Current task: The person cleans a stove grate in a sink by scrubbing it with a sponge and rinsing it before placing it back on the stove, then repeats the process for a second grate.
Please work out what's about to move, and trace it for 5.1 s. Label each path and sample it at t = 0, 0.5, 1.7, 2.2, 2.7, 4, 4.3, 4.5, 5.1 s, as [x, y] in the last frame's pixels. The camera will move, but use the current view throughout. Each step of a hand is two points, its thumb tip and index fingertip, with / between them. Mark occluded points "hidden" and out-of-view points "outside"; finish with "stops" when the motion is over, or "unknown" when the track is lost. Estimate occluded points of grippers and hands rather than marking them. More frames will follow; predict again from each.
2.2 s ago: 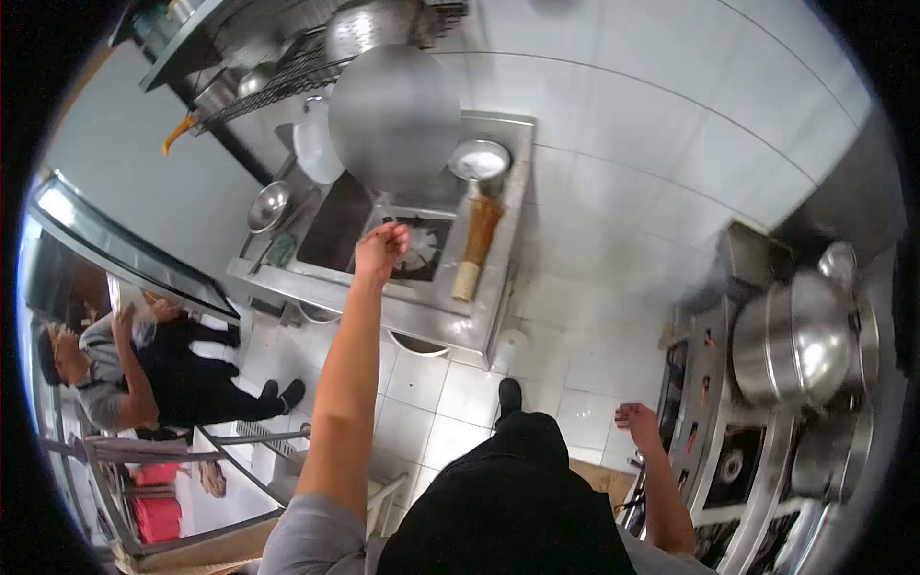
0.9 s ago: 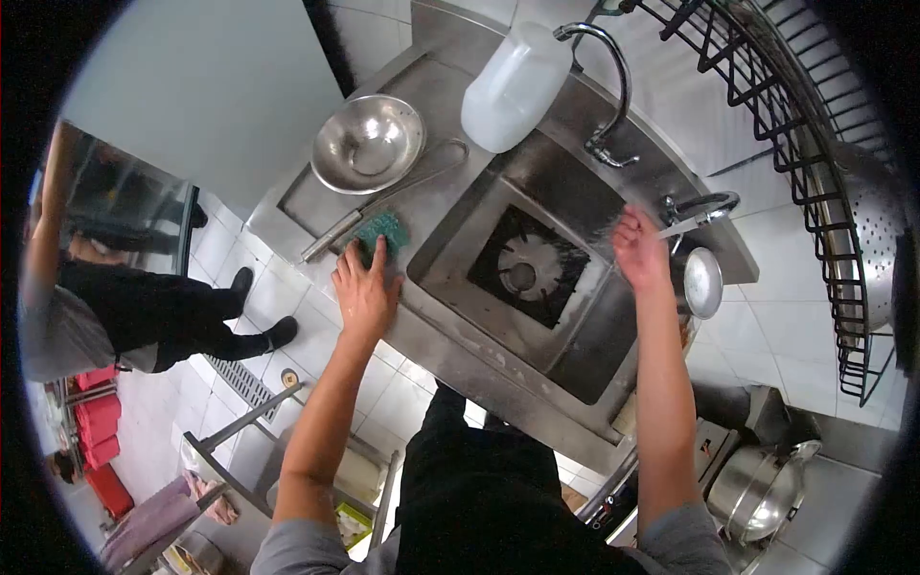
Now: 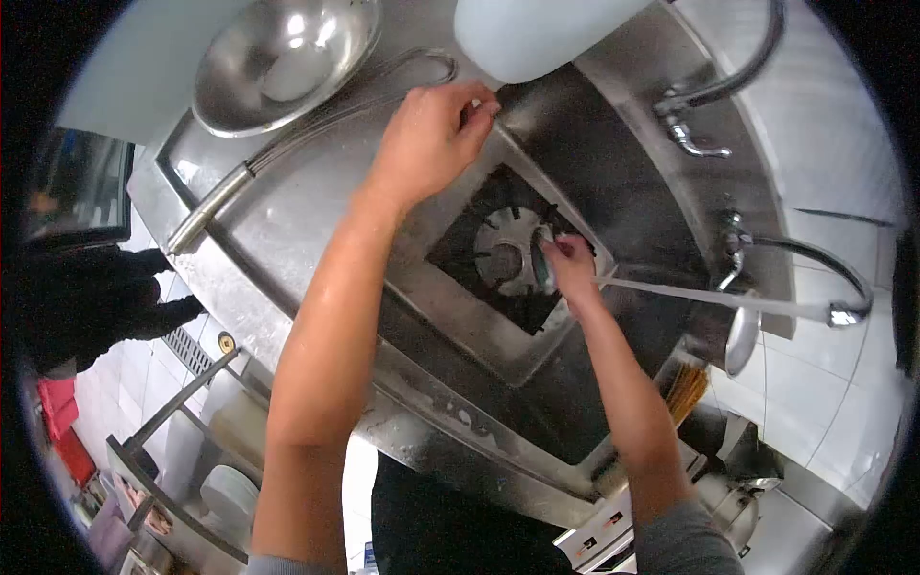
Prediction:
green scouring sponge: [542, 259] [516, 234] [529, 208] [466, 228] [452, 245] [510, 325] [524, 344] [531, 324] [522, 314]
left hand: [489, 111]/[489, 101] [479, 111]/[469, 100] [478, 113]/[469, 102] [480, 118]/[471, 104] [481, 117]/[471, 104] [477, 115]/[461, 108] [477, 120]/[465, 113] [482, 117]/[472, 105] [484, 125]/[472, 116]
right hand: [555, 237]/[557, 232] [530, 244]/[522, 226] [551, 214]/[546, 203] [493, 249]/[483, 238] [482, 260]/[474, 246] [520, 351]/[519, 334] [538, 365]/[541, 350] [534, 335]/[545, 323] [533, 314]/[534, 303]

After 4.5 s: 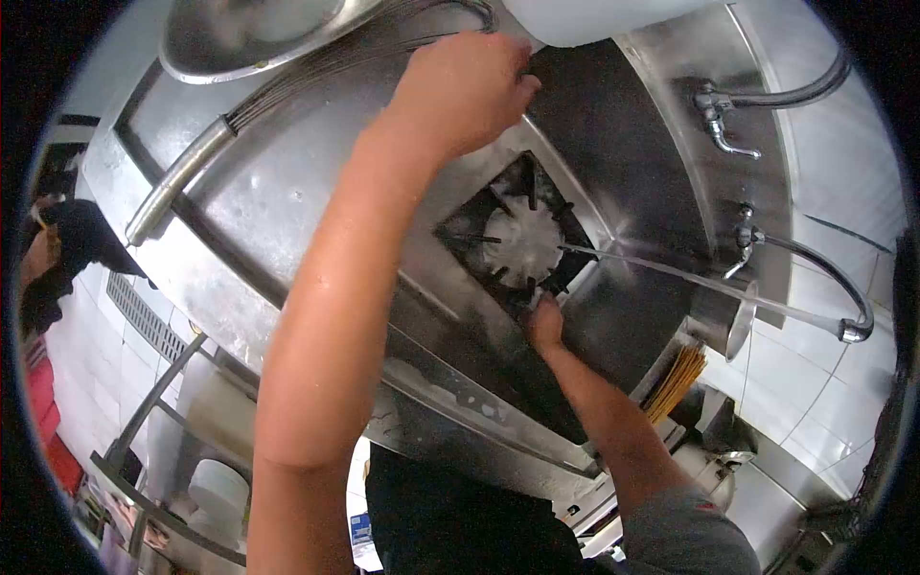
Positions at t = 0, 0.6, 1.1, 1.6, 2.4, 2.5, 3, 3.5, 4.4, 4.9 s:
green scouring sponge: [535, 300] [528, 289] [510, 255] [536, 290] [568, 266] [591, 230] [532, 212] [570, 240] [522, 202] [522, 232]
right hand: [529, 307]/[540, 296] [532, 288]/[532, 275] [523, 266]/[524, 248] [549, 291]/[549, 274] [585, 260]/[576, 246] [593, 247]/[586, 233] [549, 220]/[546, 204] [569, 243]/[568, 232] [519, 197]/[519, 185] [541, 234]/[532, 222]

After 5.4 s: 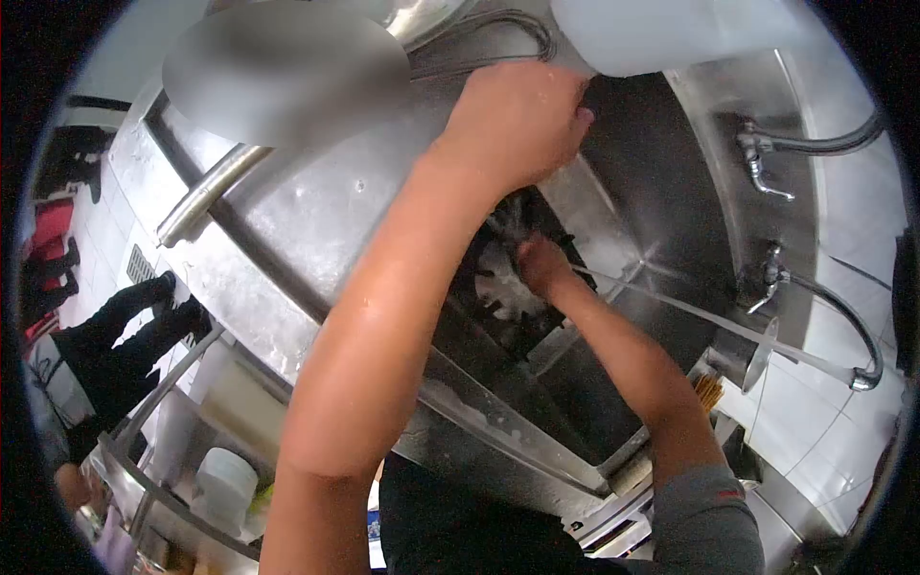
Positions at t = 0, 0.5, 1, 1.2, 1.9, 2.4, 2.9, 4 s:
green scouring sponge: [515, 241] [511, 235] [560, 277] [588, 264] [648, 290] [657, 301] [717, 375] [750, 358]
black square stove grate: [512, 279] [512, 279] [512, 279] [512, 279] [530, 285] [560, 289] [614, 326] [690, 293]
left hand: [585, 111]/[565, 94] [583, 112]/[564, 97] [586, 119]/[566, 108] [592, 173]/[581, 155] [519, 225]/[503, 194] [539, 241]/[534, 223] [634, 290]/[618, 269] [671, 268]/[679, 263]
right hand: [530, 261]/[520, 243] [524, 259]/[517, 244] [570, 286]/[558, 275] [604, 266]/[589, 242] [670, 314]/[664, 284] [682, 330]/[674, 302] [738, 404]/[745, 378] [726, 344]/[711, 334]

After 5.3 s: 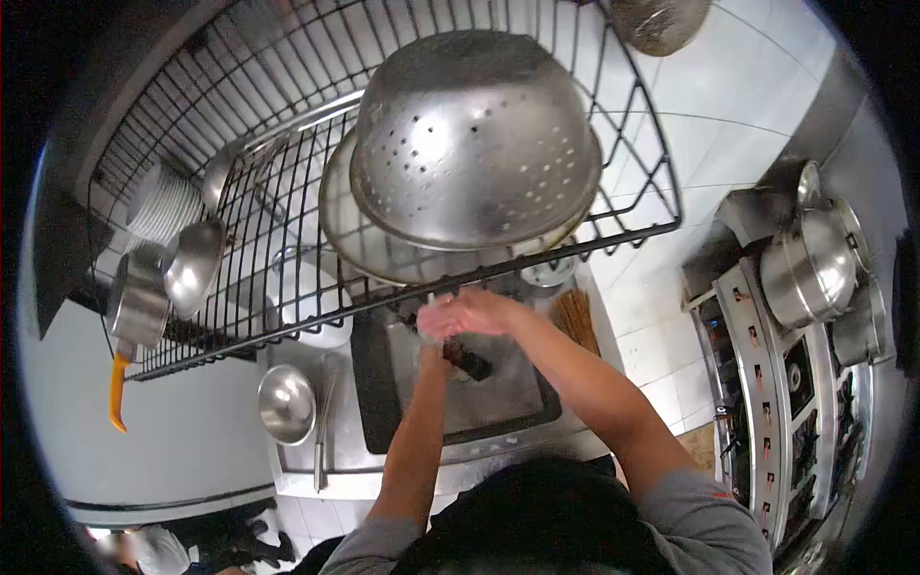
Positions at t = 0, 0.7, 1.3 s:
black square stove grate: [450, 349] [394, 419] [499, 435]
left hand: [430, 325]/[437, 324] [336, 406]/[358, 414] [418, 437]/[438, 435]
right hand: [439, 307]/[424, 313] [437, 421]/[424, 384] [538, 437]/[541, 399]

